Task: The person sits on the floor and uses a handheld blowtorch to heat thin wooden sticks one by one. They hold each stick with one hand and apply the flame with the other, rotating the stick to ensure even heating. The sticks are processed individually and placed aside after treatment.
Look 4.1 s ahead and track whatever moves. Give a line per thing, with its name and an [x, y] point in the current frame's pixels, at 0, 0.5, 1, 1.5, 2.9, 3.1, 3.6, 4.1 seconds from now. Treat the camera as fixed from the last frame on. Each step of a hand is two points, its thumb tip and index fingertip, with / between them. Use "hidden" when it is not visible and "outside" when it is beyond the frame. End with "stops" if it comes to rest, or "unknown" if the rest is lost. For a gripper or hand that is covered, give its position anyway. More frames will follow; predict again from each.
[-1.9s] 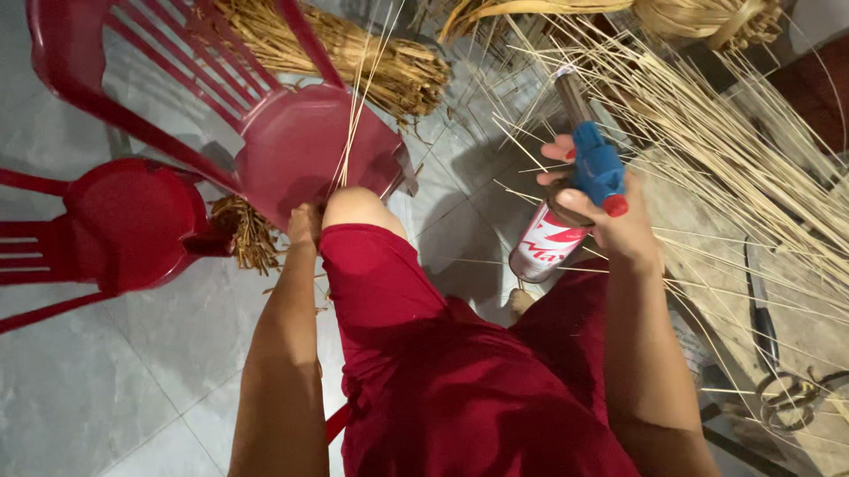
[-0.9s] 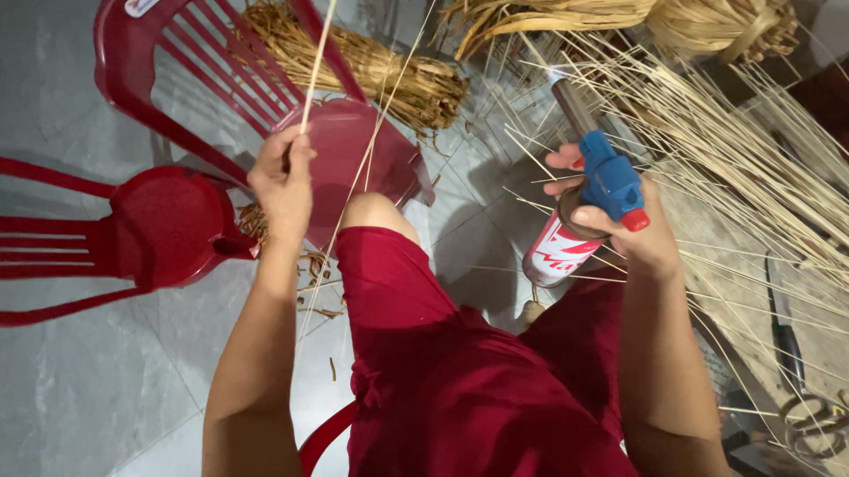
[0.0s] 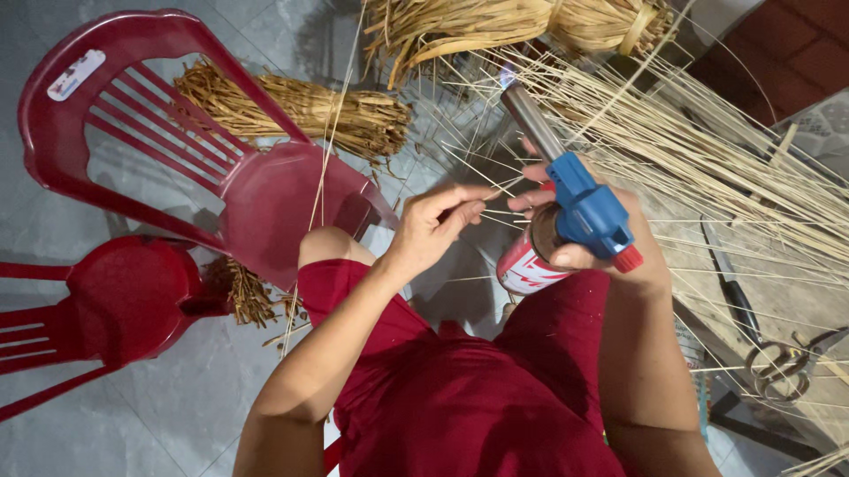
blue blowtorch with red and white gas canister: [561, 223] [687, 249] [644, 227] [506, 260] [499, 259] [492, 263] [497, 263] [539, 250]
long thin pale wooden stick: [584, 130] [538, 187] [498, 138] [505, 135] [508, 137] [507, 139] [505, 140] [516, 130]
left hand: [476, 204]/[492, 188] [428, 205]/[439, 193] [372, 176]/[377, 170] [394, 170]/[395, 168] [393, 177]/[397, 175] [394, 178]/[398, 177] [391, 177]/[394, 176] [377, 179]/[383, 175]
right hand: [555, 265]/[542, 174] [681, 292]/[701, 158] [645, 242]/[663, 151] [501, 292]/[483, 233] [492, 283]/[475, 225] [485, 287]/[467, 231] [493, 284]/[473, 228] [533, 265]/[522, 203]

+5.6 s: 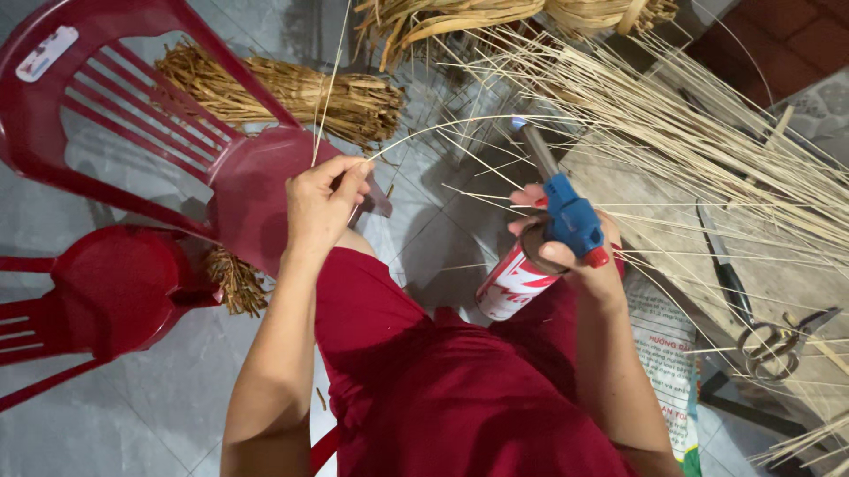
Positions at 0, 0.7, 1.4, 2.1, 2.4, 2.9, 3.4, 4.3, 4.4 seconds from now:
blue blowtorch with red and white gas canister: [547, 238] [552, 244] [597, 215] [538, 195] [556, 231] [519, 247] [546, 227] [529, 235] [547, 221]
long thin pale wooden stick: [517, 117] [524, 119] [503, 141] [509, 156] [504, 109] [523, 100] stops
left hand: [364, 165]/[368, 160] [360, 169]/[365, 167] [337, 192]/[346, 189] [427, 190]/[435, 176] [405, 171]/[414, 167] [395, 179]/[403, 175] [389, 184]/[397, 180] stops
right hand: [546, 252]/[538, 194] [553, 257]/[540, 203] [607, 218]/[606, 146] [539, 211]/[526, 129] [557, 259]/[538, 183] [514, 275]/[493, 216] [544, 247]/[530, 181] [528, 252]/[509, 188] [547, 234]/[537, 169]

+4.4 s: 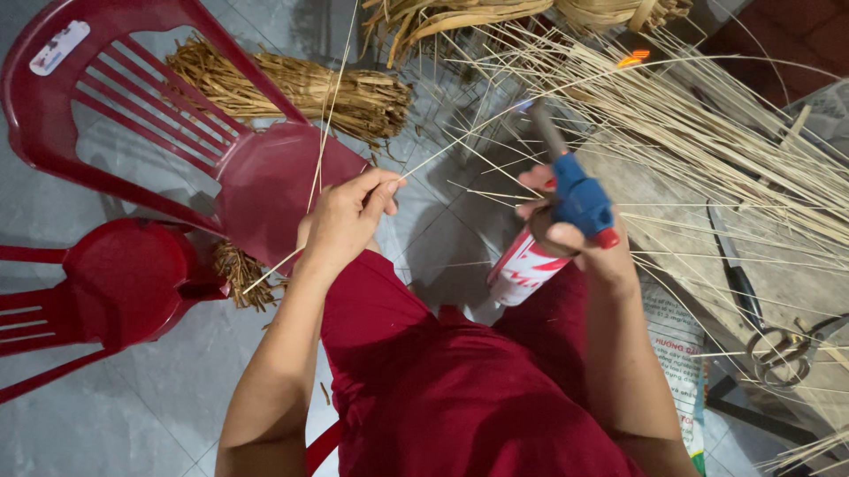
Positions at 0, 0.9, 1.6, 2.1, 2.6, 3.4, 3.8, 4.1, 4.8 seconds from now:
blue blowtorch with red and white gas canister: [556, 223] [599, 208] [624, 213] [616, 166] [572, 209] [564, 240] [568, 240] [566, 237] [588, 228]
long thin pale wooden stick: [537, 97] [542, 96] [525, 107] [487, 162] [500, 157] [497, 137] [492, 139] stops
left hand: [393, 185]/[400, 181] [383, 190]/[390, 185] [372, 196]/[381, 190] [358, 227]/[368, 211] [465, 173]/[471, 166] [431, 170]/[437, 161] [427, 172]/[433, 165] [421, 174]/[428, 168] [419, 179]/[426, 174]
right hand: [555, 236]/[546, 168] [599, 209]/[598, 149] [625, 213]/[626, 147] [617, 165]/[616, 112] [575, 221]/[565, 141] [561, 254]/[548, 196] [565, 253]/[556, 197] [564, 246]/[557, 188] [585, 230]/[583, 175]

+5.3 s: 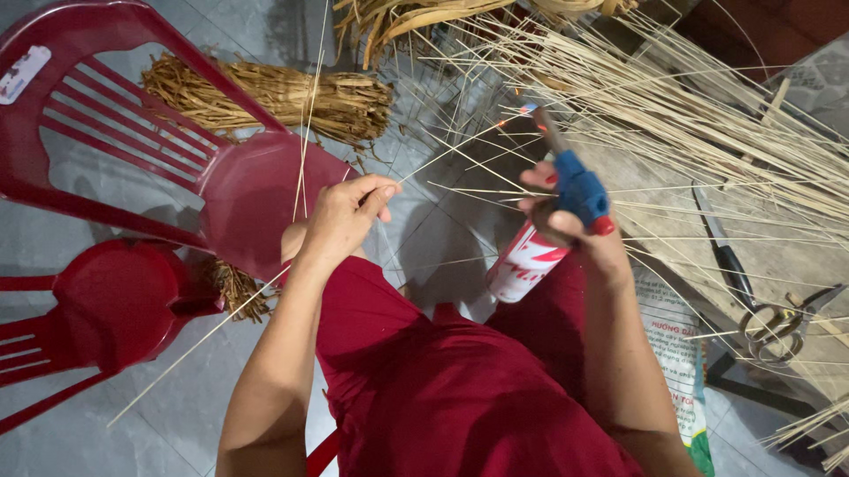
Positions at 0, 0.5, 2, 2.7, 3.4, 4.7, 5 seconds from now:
blue blowtorch with red and white gas canister: [557, 216] [570, 219] [617, 177] [560, 174] [529, 249] [552, 226] [576, 209]
long thin pale wooden stick: [454, 147] [454, 147] [455, 158] [490, 156] [452, 150] [444, 156] [433, 163]
left hand: [390, 190]/[397, 185] [384, 194]/[391, 190] [359, 222]/[370, 223] [383, 234]/[395, 213] [421, 177]/[427, 167] [404, 191]/[410, 179] [396, 197]/[401, 184]
right hand: [557, 220]/[554, 159] [568, 223]/[562, 165] [621, 176]/[627, 112] [553, 177]/[545, 119] [526, 270]/[505, 211] [553, 237]/[536, 171] [574, 213]/[565, 153]

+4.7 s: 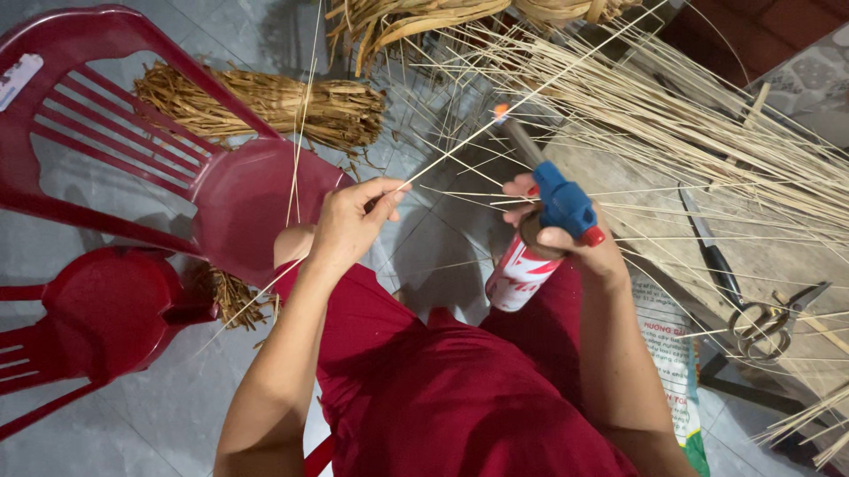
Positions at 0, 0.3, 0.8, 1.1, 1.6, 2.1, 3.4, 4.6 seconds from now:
blue blowtorch with red and white gas canister: [545, 228] [568, 211] [576, 204] [583, 189] [567, 182] [548, 227] [581, 211] [615, 186]
long thin pale wooden stick: [438, 160] [427, 168] [439, 164] [452, 161] [486, 163] [455, 148] [443, 155] [446, 159]
left hand: [399, 195]/[404, 183] [391, 201]/[396, 189] [383, 210]/[387, 197] [374, 218]/[382, 206] [389, 230]/[393, 209] [423, 178]/[428, 170] [403, 188]/[408, 178] [394, 198]/[400, 188]
right hand: [546, 239]/[528, 175] [566, 215]/[556, 157] [577, 205]/[569, 142] [586, 189]/[576, 124] [567, 184]/[561, 118] [551, 244]/[532, 168] [575, 215]/[560, 156] [621, 185]/[623, 123]

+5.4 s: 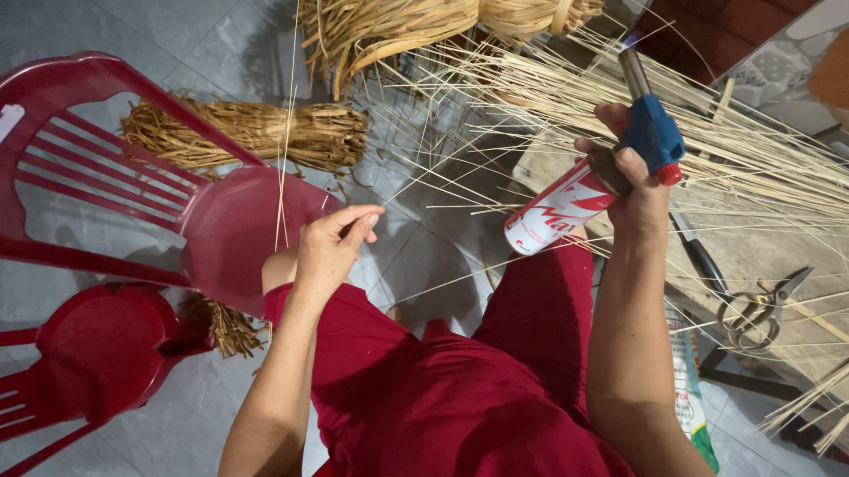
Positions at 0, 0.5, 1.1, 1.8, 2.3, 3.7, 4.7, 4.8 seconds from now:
blue blowtorch with red and white gas canister: [618, 166] [547, 213] [501, 238] [743, 230] [696, 280] [700, 281] [620, 221] [621, 220]
long thin pale wooden stick: [424, 174] [419, 169] [466, 183] [453, 237] [501, 199] hidden hidden hidden
left hand: [374, 218]/[379, 206] [371, 212]/[375, 201] [431, 215]/[434, 204] [296, 290]/[305, 276] [491, 200]/[500, 191] [576, 245]/[588, 237] [518, 235]/[529, 220] [532, 237]/[543, 220]
right hand: [621, 155]/[618, 111] [547, 218]/[531, 156] [495, 260]/[476, 187] [740, 226]/[785, 128] [715, 275]/[760, 199] [714, 284]/[739, 210] [625, 228]/[639, 148] [627, 229]/[642, 151]

